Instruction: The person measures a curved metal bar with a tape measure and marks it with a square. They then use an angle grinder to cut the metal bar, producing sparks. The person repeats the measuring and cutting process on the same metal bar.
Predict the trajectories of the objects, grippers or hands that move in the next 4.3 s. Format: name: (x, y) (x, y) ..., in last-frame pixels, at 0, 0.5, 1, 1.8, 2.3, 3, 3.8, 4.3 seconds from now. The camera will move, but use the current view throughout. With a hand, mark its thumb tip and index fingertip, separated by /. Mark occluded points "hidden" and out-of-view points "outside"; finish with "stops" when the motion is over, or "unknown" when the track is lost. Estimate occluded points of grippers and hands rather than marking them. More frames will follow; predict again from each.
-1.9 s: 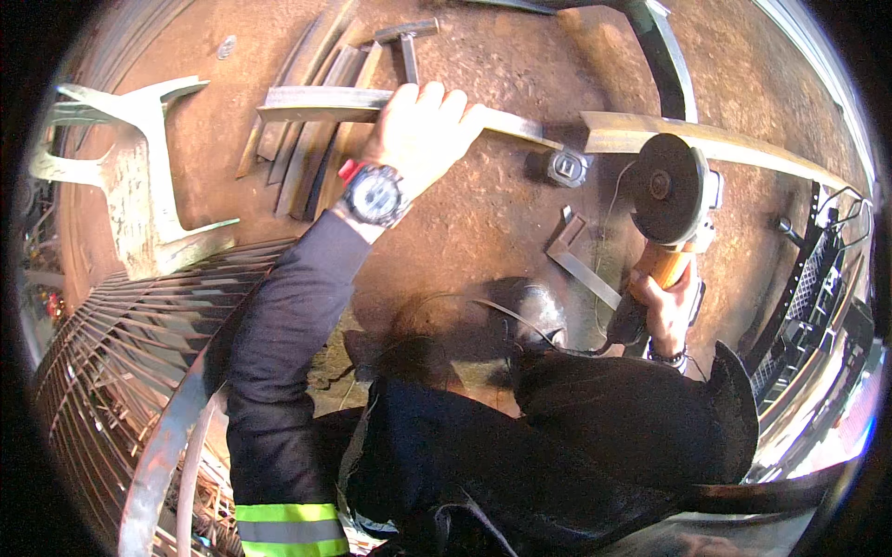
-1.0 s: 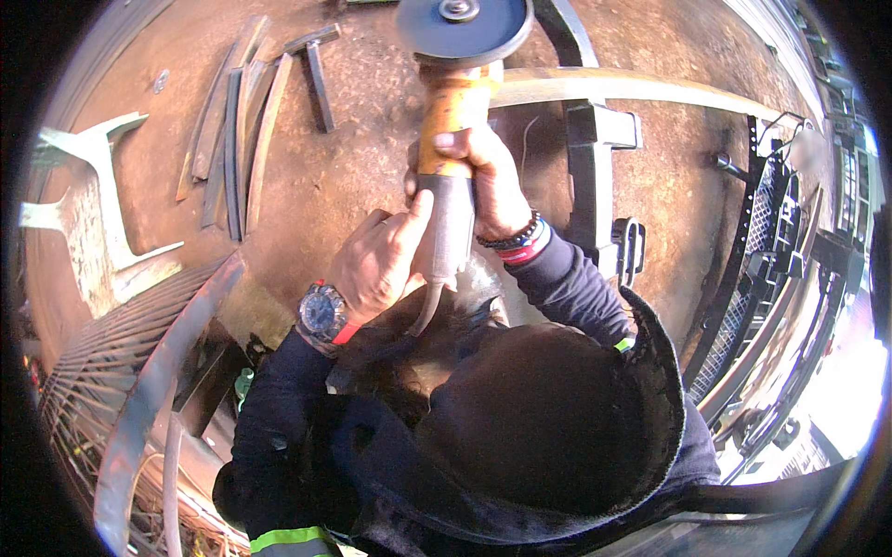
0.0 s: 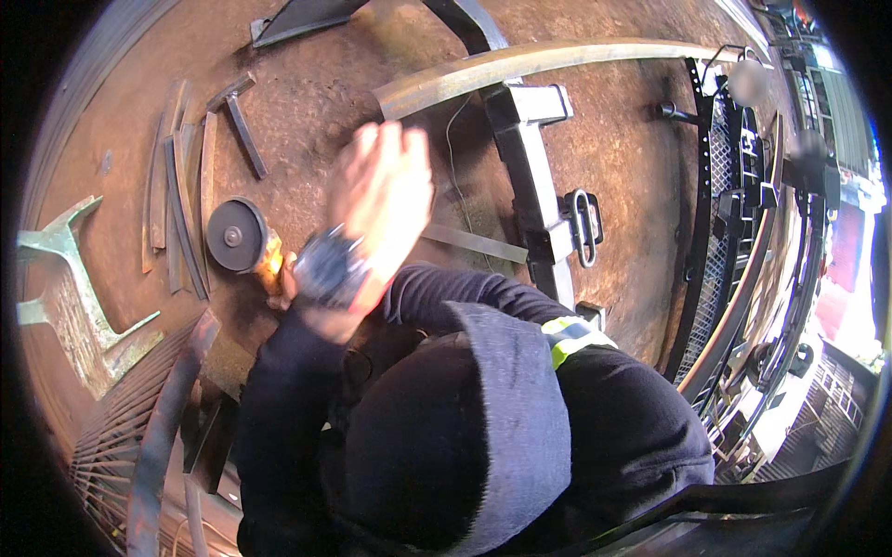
long rusty angle-iron bar: (557, 56) (575, 66) (450, 57) (405, 45) stops
tape measure with green blade: (394, 150) (394, 150) (394, 150) (397, 148) (380, 174) (367, 211) (442, 48) (464, 58)
small white chalk piece: (413, 192) (413, 192) (413, 192) (385, 240) (386, 246) (388, 253) hidden hidden
left hand: (421, 163)/(408, 151) (512, 77)/(501, 63) (260, 131)/(260, 89) (384, 248)/(380, 225) (368, 216)/(371, 203) (344, 225)/(341, 223) (179, 185)/(175, 188) (383, 131)/(374, 86)
right hand: (281, 297)/(304, 266) (287, 304)/(313, 266) (387, 249)/(393, 239) (415, 160)/(419, 148) (376, 187)/(385, 163) (359, 242)/(364, 206) (422, 50)/(444, 41) (433, 45)/(459, 33)

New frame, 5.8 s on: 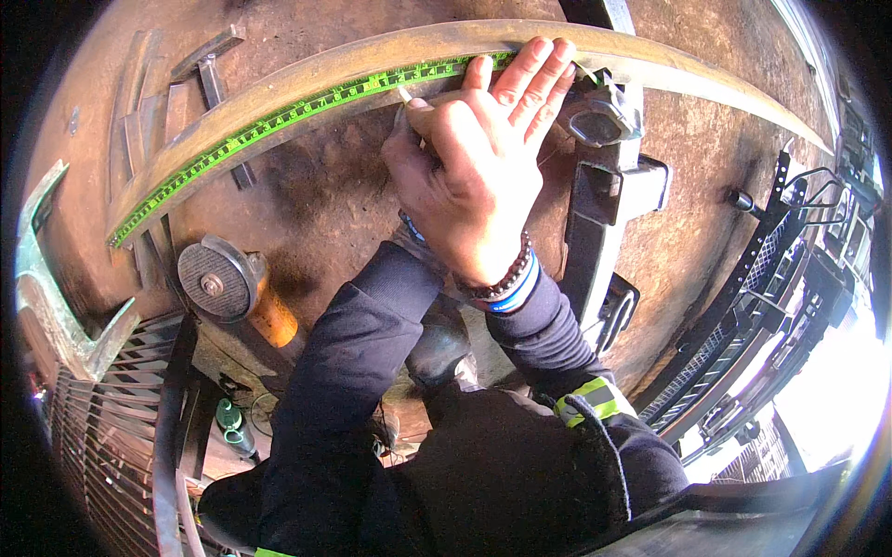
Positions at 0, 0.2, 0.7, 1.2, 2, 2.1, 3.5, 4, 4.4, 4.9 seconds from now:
tape measure with green blade: (602, 117) (597, 115) (599, 114) (447, 92) stops
metal try square: (465, 306) (465, 306) (465, 306) (465, 306) (420, 250) (408, 227) (373, 93) (375, 97) (358, 140) (387, 160)
small white chalk piece: (406, 95) (402, 95) (449, 136) hidden hidden hidden (392, 51) (356, 110) (327, 167) (377, 86)
left hand: (518, 104)/(535, 45) (524, 116)/(535, 48) (532, 133)/(551, 62) (397, 283)/(405, 234) (340, 321)/(306, 251) (335, 304)/(303, 225) (292, 115)/(338, 58) (294, 112)/(319, 60) (277, 79)/(301, 25) (303, 98)/(316, 32)
right hand: (394, 143)/(426, 140) (384, 141)/(418, 137) (443, 178)/(480, 151) (517, 287)/(530, 283) (458, 319)/(468, 315) (438, 305)/(455, 303) (388, 110)/(408, 79) (428, 187)/(432, 182) (358, 223)/(341, 200) (431, 152)/(402, 119)

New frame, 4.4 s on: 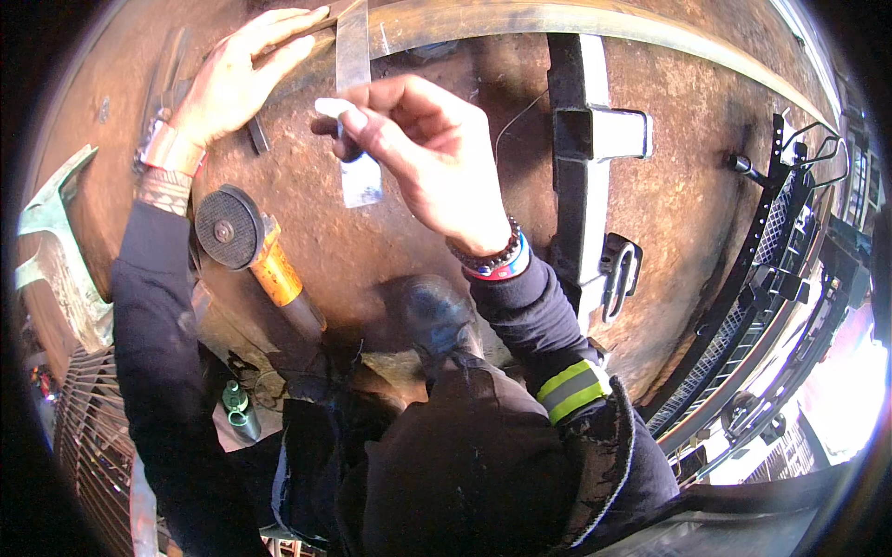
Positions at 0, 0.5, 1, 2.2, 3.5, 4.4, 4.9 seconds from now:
orange angle grinder: (265, 259) (265, 259) (265, 259) (265, 259) (453, 212) (578, 265) (538, 238)
long rusty angle-iron bar: (495, 18) (495, 18) (495, 18) (495, 18) (495, 18) (522, 67) (519, 76)
metal try square: (354, 70) (371, 79) (374, 64) (375, 59) (415, 193) stops
small white chalk piece: (333, 107) (368, 38) (576, 13) hidden hidden (447, 192) (447, 192)
left hand: (299, 47)/(317, 11) (318, 63)/(330, 18) (319, 61)/(331, 18) (309, 44)/(323, 10) (417, 318)/(382, 260) (321, 142)/(315, 87) (315, 146)/(317, 101)
right hand: (349, 124)/(339, 112) (396, 54)/(380, 41) (608, 37)/(602, 17) (443, 110)/(453, 100) (402, 277)/(402, 226) (533, 300)/(556, 255) (506, 291)/(545, 240)

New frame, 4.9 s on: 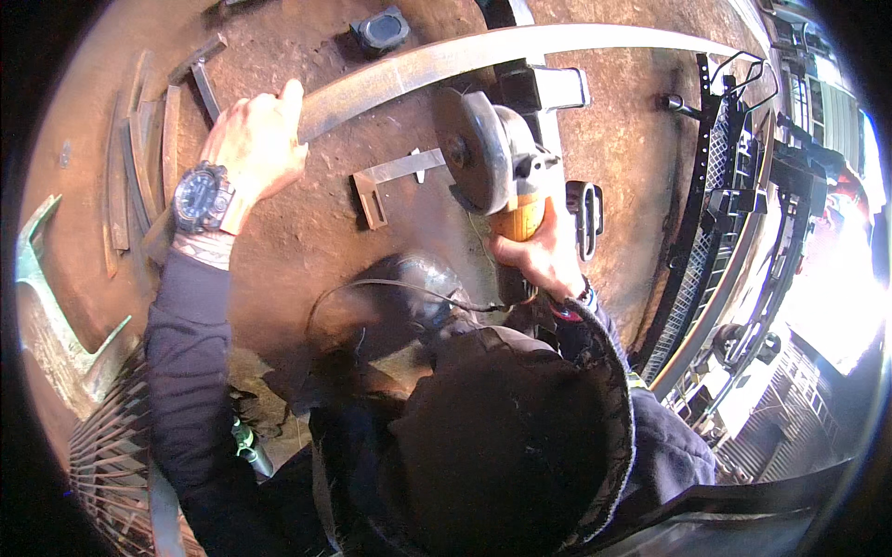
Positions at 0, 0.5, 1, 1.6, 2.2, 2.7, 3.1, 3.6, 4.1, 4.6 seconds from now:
orange angle grinder: (509, 188) (491, 160) (489, 157) (489, 158) (489, 156) (492, 150) (492, 146) (487, 139) (486, 134) (484, 126)
right hand: (491, 243)/(514, 194) (473, 222)/(500, 166) (469, 222)/(498, 164) (470, 221)/(498, 166) (479, 217)/(500, 167) (478, 214)/(498, 166) (480, 211)/(500, 166) (476, 202)/(498, 151) (474, 197)/(497, 147) (473, 189)/(495, 140)

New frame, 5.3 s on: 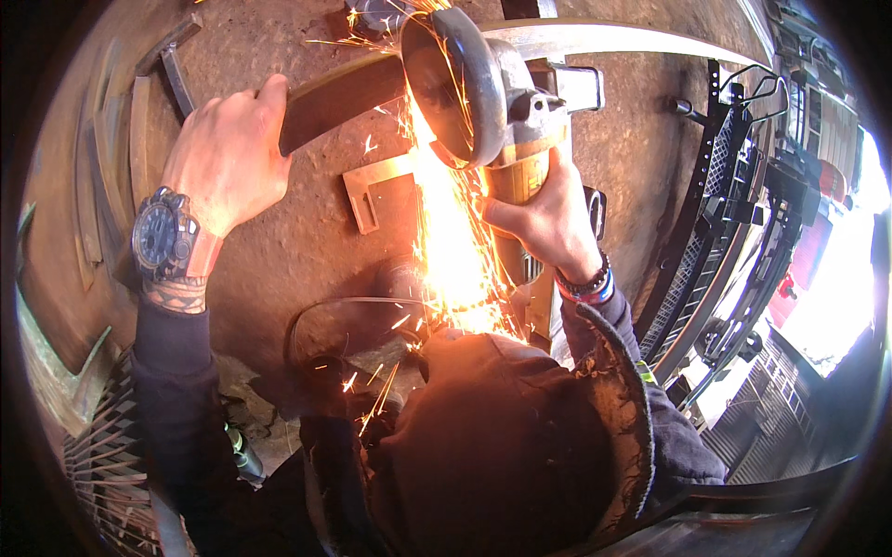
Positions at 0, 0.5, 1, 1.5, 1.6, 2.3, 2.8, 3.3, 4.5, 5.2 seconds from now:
long rusty angle-iron bar: (499, 38) (493, 40) (503, 36) (494, 37) (500, 35) (492, 42) (521, 36) (486, 42) (506, 37) (491, 42)
right hand: (483, 202)/(505, 148) (484, 212)/(506, 146) (485, 197)/(505, 141) (484, 209)/(503, 150) (485, 202)/(502, 145) (484, 218)/(502, 160) (477, 182)/(503, 129) (483, 216)/(502, 153) (479, 197)/(502, 137) (483, 216)/(501, 148)

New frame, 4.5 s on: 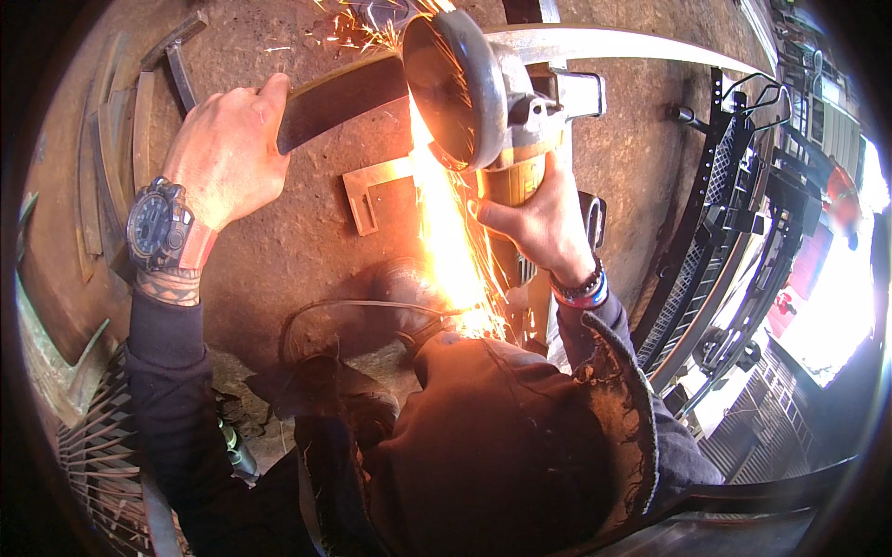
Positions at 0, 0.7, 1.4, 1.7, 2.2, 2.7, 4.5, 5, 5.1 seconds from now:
orange angle grinder: (499, 132) (500, 149) (499, 140) (499, 146) (498, 141) (498, 143) (494, 129) (523, 173) (518, 177)
long rusty angle-iron bar: (509, 42) (493, 46) (501, 43) (500, 45) (500, 44) (499, 45) (504, 45) (489, 44) (486, 45)
left hand: (268, 137)/(270, 93) (267, 139)/(268, 98) (264, 138)/(268, 89) (263, 139)/(267, 95) (268, 139)/(270, 93) (265, 145)/(268, 95) (266, 141)/(266, 99) (318, 152)/(282, 130) (315, 149)/(280, 124)
right hand: (477, 201)/(503, 141) (481, 220)/(501, 153) (480, 208)/(502, 144) (479, 214)/(498, 154) (476, 209)/(497, 152) (477, 208)/(497, 153) (474, 199)/(493, 143) (502, 240)/(524, 181) (499, 246)/(518, 184)

